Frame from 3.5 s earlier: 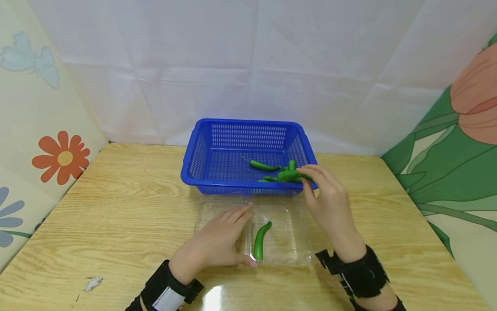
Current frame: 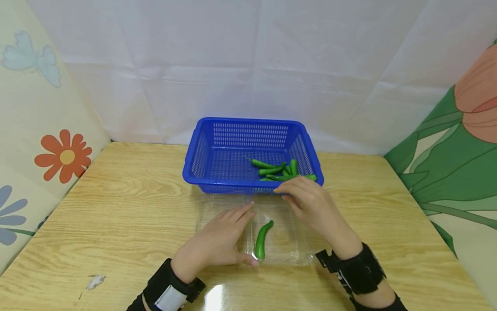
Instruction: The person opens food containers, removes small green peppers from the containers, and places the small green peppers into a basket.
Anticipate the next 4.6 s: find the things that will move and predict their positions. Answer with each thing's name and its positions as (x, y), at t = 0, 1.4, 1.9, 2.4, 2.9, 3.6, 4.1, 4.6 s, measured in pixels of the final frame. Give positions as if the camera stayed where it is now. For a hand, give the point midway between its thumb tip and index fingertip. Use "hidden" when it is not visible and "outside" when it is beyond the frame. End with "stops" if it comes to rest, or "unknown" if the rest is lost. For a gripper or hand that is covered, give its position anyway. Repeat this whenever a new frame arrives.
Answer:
curved small green pepper: (261, 238) (261, 238) (261, 238) (261, 240) (263, 239) (265, 238) (265, 237) (267, 229)
right hand: (290, 194) (277, 225) (271, 233) (271, 235) (276, 232) (283, 232) (284, 229) (286, 223)

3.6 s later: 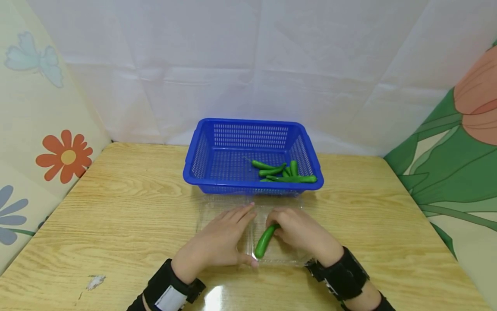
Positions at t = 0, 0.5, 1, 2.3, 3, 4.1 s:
curved small green pepper: (265, 238) (265, 237) (267, 230) (279, 210) (277, 202) (273, 189)
right hand: (283, 233) (283, 230) (285, 224) (290, 207) (290, 201) (291, 193)

